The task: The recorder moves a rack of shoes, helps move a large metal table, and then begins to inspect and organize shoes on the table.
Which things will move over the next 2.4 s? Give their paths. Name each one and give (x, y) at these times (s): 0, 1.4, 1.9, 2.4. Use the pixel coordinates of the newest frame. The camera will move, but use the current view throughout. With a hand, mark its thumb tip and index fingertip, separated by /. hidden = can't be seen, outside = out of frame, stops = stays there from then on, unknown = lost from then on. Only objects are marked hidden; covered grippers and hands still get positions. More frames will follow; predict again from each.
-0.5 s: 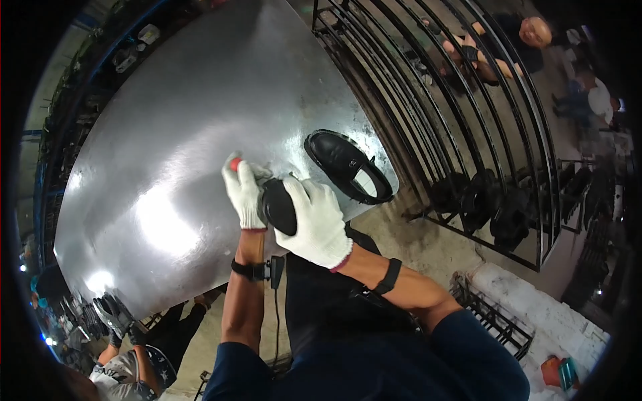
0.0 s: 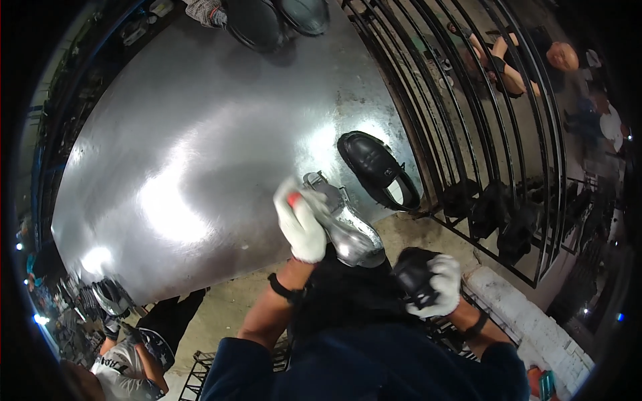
black leather shoe: (416, 276) (371, 146) (419, 200) (428, 207)
black leather shoe: (377, 170) (343, 169) (388, 201) (415, 204)
shiny metal shoe last: (348, 231) (317, 204) (154, 208) hidden
left hand: (298, 197)/(294, 178) (306, 203)/(303, 188) (181, 208)/(187, 196) (299, 231)/(276, 194)
right hand: (408, 303)/(430, 278) (373, 176)/(385, 170) (404, 227)/(407, 228) (426, 209)/(429, 212)

